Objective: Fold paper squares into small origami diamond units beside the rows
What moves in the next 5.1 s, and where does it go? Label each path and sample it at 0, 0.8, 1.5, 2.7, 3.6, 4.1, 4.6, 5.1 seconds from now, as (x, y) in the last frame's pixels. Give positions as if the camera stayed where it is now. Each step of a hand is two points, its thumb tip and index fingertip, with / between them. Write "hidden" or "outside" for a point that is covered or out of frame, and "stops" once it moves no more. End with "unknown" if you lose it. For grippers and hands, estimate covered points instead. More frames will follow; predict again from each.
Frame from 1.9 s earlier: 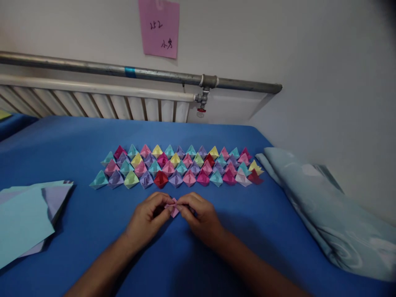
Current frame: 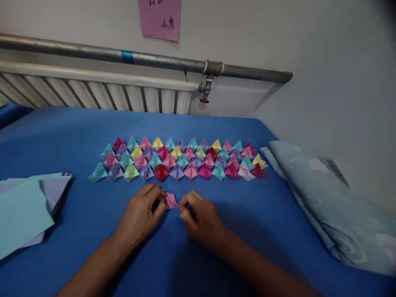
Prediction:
pink origami unit: (171, 200) (175, 212) (174, 213) (168, 204) (171, 211) (171, 208) (171, 208) (171, 205)
left hand: (163, 198)/(167, 198) (170, 205)/(170, 208) (169, 203)/(169, 208) (162, 197)/(166, 193) (168, 209)/(171, 201) (167, 204)/(170, 198) (164, 201)/(167, 205) (164, 200)/(171, 201)
right hand: (186, 208)/(183, 213) (183, 207)/(176, 211) (181, 209)/(172, 211) (176, 213)/(172, 201) (178, 207)/(173, 197) (179, 203)/(176, 204) (180, 207)/(172, 208) (181, 208)/(170, 202)

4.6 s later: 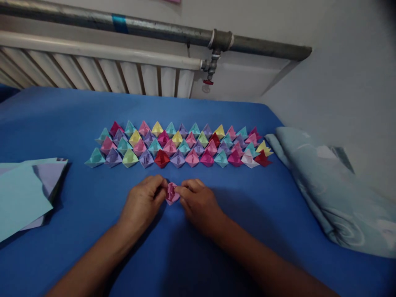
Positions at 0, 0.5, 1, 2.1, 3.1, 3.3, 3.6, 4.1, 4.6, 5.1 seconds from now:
left hand: (165, 187)/(168, 191) (166, 186)/(172, 187) (164, 188)/(170, 192) (169, 182)/(170, 188) (158, 193)/(171, 190) unknown
right hand: (182, 193)/(173, 194) (183, 194)/(171, 188) (180, 195)/(170, 183) (181, 187)/(174, 184) (183, 195)/(171, 192) (183, 195)/(171, 191) (182, 196)/(170, 191) (175, 201)/(169, 196) (171, 200)/(168, 198) (172, 200)/(170, 199)

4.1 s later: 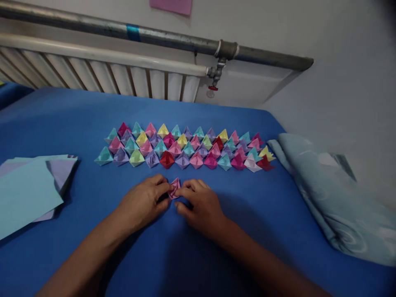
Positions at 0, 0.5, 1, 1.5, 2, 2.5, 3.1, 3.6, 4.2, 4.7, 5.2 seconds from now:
left hand: (168, 197)/(176, 194) (162, 197)/(173, 193) (167, 200)/(168, 202) (161, 200)/(170, 193) (163, 197)/(173, 199) (174, 186)/(175, 186) (169, 186)/(174, 188) (167, 193)/(176, 196) (162, 193)/(169, 195) (165, 195)/(179, 196) (167, 197)/(179, 199)
right hand: (179, 201)/(173, 196) (175, 200)/(173, 198) (176, 200)/(174, 199) (179, 201)/(174, 194) (180, 201)/(173, 194) (186, 189)/(179, 184) (189, 191)/(180, 192) (187, 197)/(175, 195) (199, 203)/(187, 201) (189, 202)/(178, 196) (189, 199)/(178, 196)

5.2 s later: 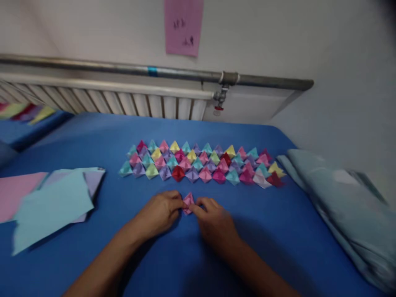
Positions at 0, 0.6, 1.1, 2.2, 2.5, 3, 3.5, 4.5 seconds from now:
pink origami unit: (188, 204) (189, 203) (191, 208) (114, 157) (111, 159) (119, 159) stops
left hand: (177, 207)/(188, 211) (181, 215)/(185, 212) (190, 218)/(191, 214) (116, 162)/(116, 168) (110, 163)/(111, 165) (116, 164)/(116, 161) (116, 162)/(117, 162) (163, 188)/(166, 189)
right hand: (198, 211)/(187, 207) (211, 206)/(205, 207) (211, 207)/(204, 209) (207, 206)/(201, 208) (206, 205)/(200, 207) (204, 205)/(198, 208) stops

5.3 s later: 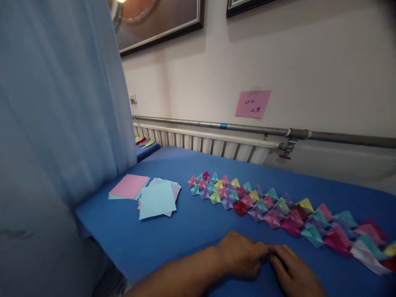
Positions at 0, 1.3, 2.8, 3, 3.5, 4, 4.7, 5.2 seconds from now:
lavender paper square: (175, 191) (175, 191) (160, 196) (178, 230) outside outside outside outside
left hand: (263, 262)/(262, 255) (168, 218)/(171, 212) (140, 214)/(140, 210) (167, 262)/(174, 258) outside outside outside/(184, 274) outside/(197, 293)
right hand: (269, 253)/(265, 256) (271, 255)/(259, 252) (269, 254)/(257, 249) (268, 254)/(257, 250) outside/(250, 283) outside outside/(241, 275) outside/(235, 280)

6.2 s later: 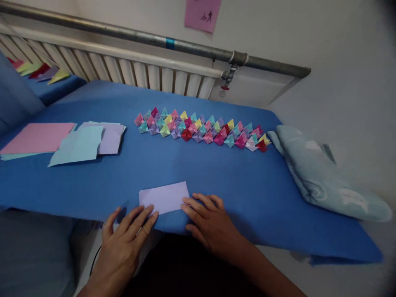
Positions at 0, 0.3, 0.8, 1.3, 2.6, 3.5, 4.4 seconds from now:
lavender paper square: (164, 198) (163, 199) (167, 200) (164, 198) (173, 203) (170, 197) (169, 197)
left hand: (140, 229)/(157, 213) (143, 228)/(152, 215) (163, 228)/(167, 215) (166, 223)/(169, 212) (167, 220)/(174, 218) (170, 215)/(170, 211) (168, 209)/(165, 208)
right hand: (187, 225)/(181, 208) (182, 209)/(178, 201) (188, 205)/(181, 194) (181, 191)/(176, 177) (200, 218)/(192, 212) (199, 208)/(196, 210) (197, 206)/(199, 210)

